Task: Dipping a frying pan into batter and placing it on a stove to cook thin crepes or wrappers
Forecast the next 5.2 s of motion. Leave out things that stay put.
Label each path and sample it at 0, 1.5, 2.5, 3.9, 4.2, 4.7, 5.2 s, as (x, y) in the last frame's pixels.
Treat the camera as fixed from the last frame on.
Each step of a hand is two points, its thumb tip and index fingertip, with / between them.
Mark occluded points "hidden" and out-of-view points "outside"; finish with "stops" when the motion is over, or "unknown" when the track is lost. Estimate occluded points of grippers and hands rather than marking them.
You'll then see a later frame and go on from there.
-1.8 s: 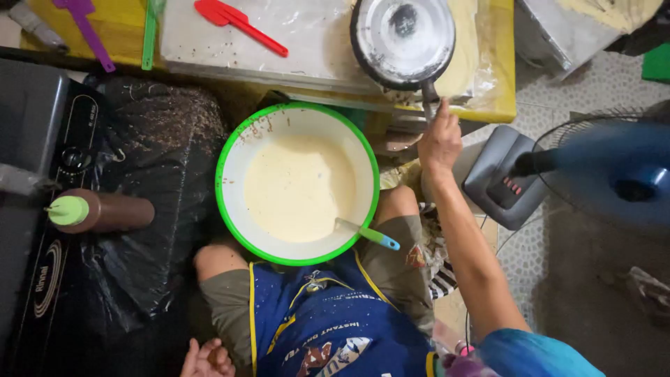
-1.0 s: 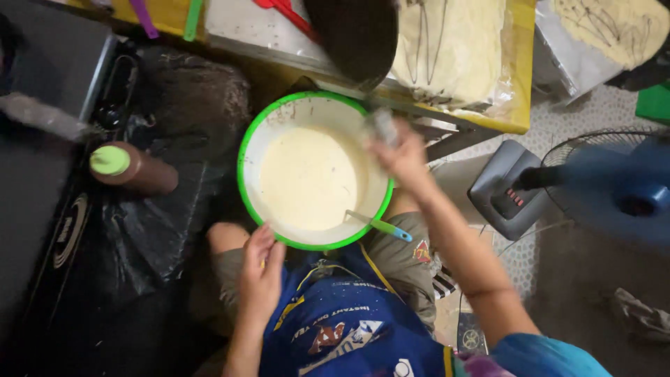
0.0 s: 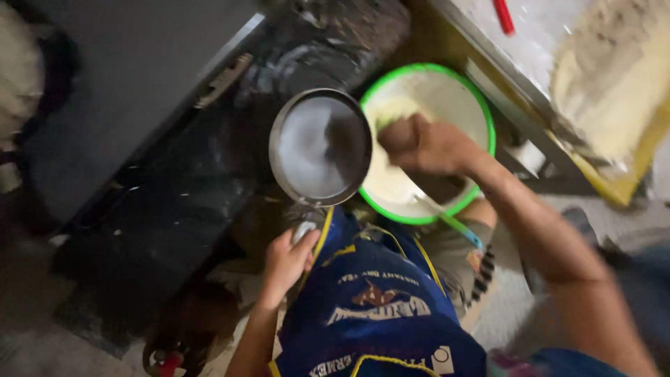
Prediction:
frying pan with wrapped handle: (320, 147) hidden (414, 138) (441, 154) (447, 155) (451, 150) (425, 142)
chocolate squeeze bottle with green cap: (419, 157) hidden (285, 73) stops
ladle with green and blue handle: (442, 215) (442, 215) (478, 187) (475, 165) (501, 168) (495, 173) (477, 177)
right hand: (386, 166)/(409, 131) (352, 168)/(365, 126) (516, 231)/(523, 212) (503, 220)/(516, 203) (521, 226)/(536, 207) (521, 233)/(537, 215) (502, 225)/(510, 213)

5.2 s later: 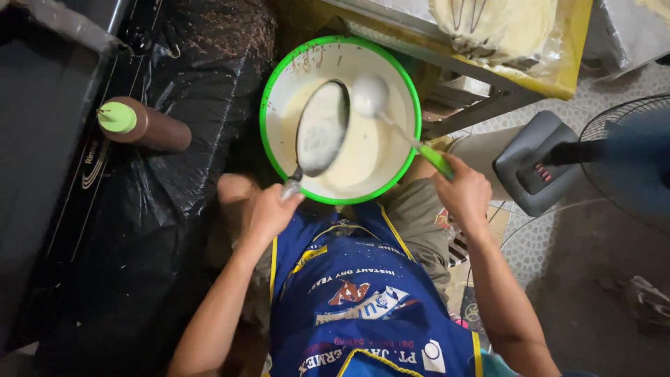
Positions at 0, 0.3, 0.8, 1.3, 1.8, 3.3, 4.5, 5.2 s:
frying pan with wrapped handle: (322, 128) (335, 140) (343, 129) (289, 88) outside hidden outside outside
frying pan with wrapped handle: hidden hidden hidden outside outside outside (48, 253) (365, 154)
chocolate squeeze bottle with green cap: (146, 125) (146, 125) (146, 125) (146, 125) (146, 125) (146, 125) (191, 102) (414, 187)
ladle with green and blue handle: (404, 134) (389, 174) (388, 182) (401, 189) stops
left hand: (305, 197)/(286, 202) (284, 196)/(271, 193) (293, 194)/(282, 198) (293, 171)/(294, 195) (75, 7)/(104, 25) (300, 157)/(310, 151) (185, 303)/(191, 310) (347, 232)/(343, 241)
right hand: (435, 175)/(442, 160) (412, 196)/(415, 188) (394, 197)/(401, 171) (40, 8)/(58, 42) outside (501, 96)/(519, 54) (178, 129)/(190, 91) (407, 205)/(416, 170)

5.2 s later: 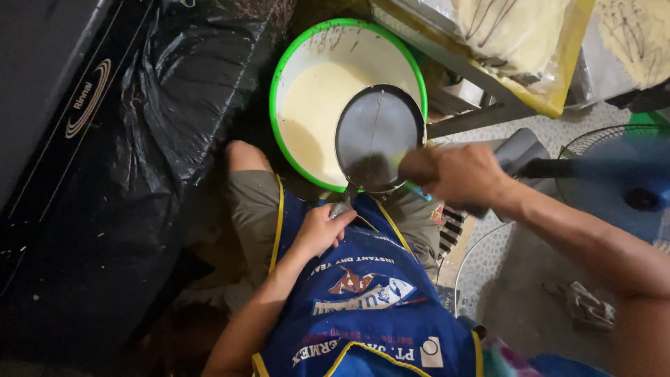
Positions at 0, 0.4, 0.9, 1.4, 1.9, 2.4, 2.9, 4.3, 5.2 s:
frying pan with wrapped handle: (380, 138) (296, 98) outside (327, 65) (477, 219) (471, 43) outside (89, 50) (317, 122)
chocolate squeeze bottle with green cap: (434, 173) (415, 109) (158, 73) (149, 76) stops
ladle with green and blue handle: (417, 190) (417, 190) (417, 190) (417, 190) (417, 190) (417, 190) (417, 190) hidden (394, 145)
red spatula: outside outside outside outside (501, 232) (498, 183) (569, 78) (273, 27) (212, 6)
plastic-covered tray with stacked crepes: (482, 31) (482, 31) (482, 31) (482, 31) (482, 31) (482, 31) outside (561, 22) (561, 22)
left hand: (354, 214)/(346, 223) (300, 208)/(298, 225) (189, 267)/(200, 269) (318, 171)/(316, 190) (421, 254)/(404, 264) (401, 168)/(390, 172) outside (231, 210)/(229, 214) (297, 199)/(279, 216)
right hand: (425, 190)/(434, 157) (394, 125)/(421, 87) (186, 95)/(172, 39) (428, 4)/outside (493, 250)/(495, 241) (474, 192)/(478, 191) (521, 98)/(546, 77) (290, 78)/(282, 65) (416, 161)/(420, 156)

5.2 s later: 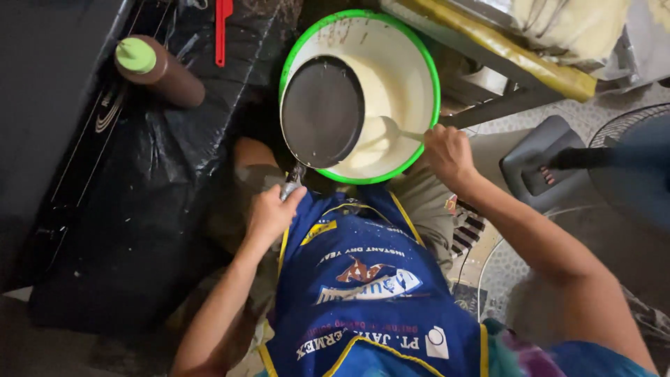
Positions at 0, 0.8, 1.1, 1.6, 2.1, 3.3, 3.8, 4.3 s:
frying pan with wrapped handle: (322, 112) (334, 78) (317, 74) (353, 52) (395, 104) (355, 76) (272, 25) outside
ladle with green and blue handle: (406, 134) (408, 102) (408, 68) (408, 108) (421, 106) (411, 157) (400, 168) (400, 168)
left hand: (304, 188)/(288, 205) (313, 138)/(310, 159) (303, 145)/(308, 166) (353, 150)/(350, 165) (362, 172)/(346, 185) (327, 176)/(325, 188) (309, 189)/(299, 198) outside
right hand: (431, 150)/(435, 145) (456, 140)/(449, 116) (456, 115)/(451, 89) (464, 153)/(458, 130) (460, 155)/(464, 130) (431, 176)/(433, 168) (395, 175)/(407, 152) outside

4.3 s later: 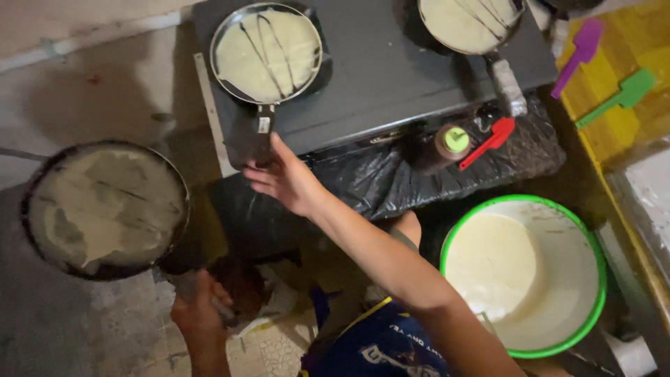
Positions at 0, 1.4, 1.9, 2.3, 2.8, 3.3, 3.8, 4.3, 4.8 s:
frying pan with wrapped handle: (106, 209) hidden hidden hidden (266, 57) stops
green frying pan with black handle: (266, 53) outside outside outside (488, 103) (339, 135) (507, 267) (526, 284) (433, 176)
chocolate squeeze bottle with green cap: (444, 148) (444, 148) (444, 148) (444, 148) (440, 138) (437, 129) (541, 341) (585, 366) (547, 255)
right hand: (277, 137)/(262, 150) outside outside outside (485, 228)/(450, 224) (413, 142)/(463, 120) (517, 334)/(543, 311) (548, 358)/(581, 352) (529, 250)/(570, 229)

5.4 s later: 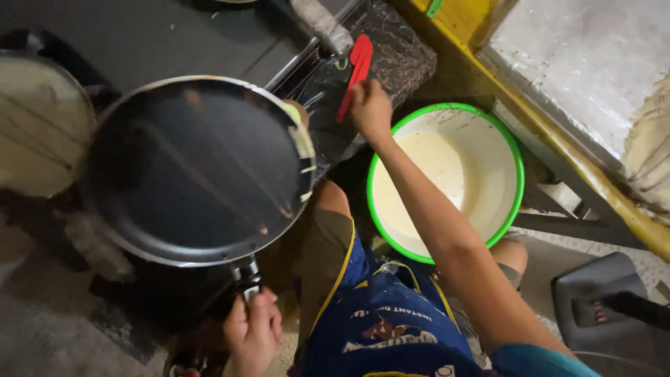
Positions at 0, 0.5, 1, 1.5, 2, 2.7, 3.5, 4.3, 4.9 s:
green frying pan with black handle: (199, 170) (406, 123) (588, 289) (594, 314) (599, 330) (507, 189) (408, 167) (435, 170) (430, 161)
ladle with green and blue handle: (464, 261) (464, 261) (464, 261) (464, 261) (464, 261) (464, 261) (469, 233) (502, 225) (503, 208)
red spatula: (356, 75) (492, 146) (578, 344) (572, 354) outside (569, 191) hidden hidden hidden
left hand: (261, 296)/(273, 302) (378, 231)/(368, 247) (506, 318)/(479, 315) (513, 337)/(483, 333) (516, 344)/(497, 351) (434, 278)/(426, 287) (365, 231)/(357, 248) (391, 212)/(385, 229) (393, 228)/(395, 246)
right hand: (353, 90)/(349, 88) (486, 191)/(498, 158) (567, 372)/(591, 358) (554, 376)/(577, 368) outside (570, 231)/(577, 212) (497, 255)/(494, 243) (546, 280)/(547, 253) (547, 265)/(547, 242)

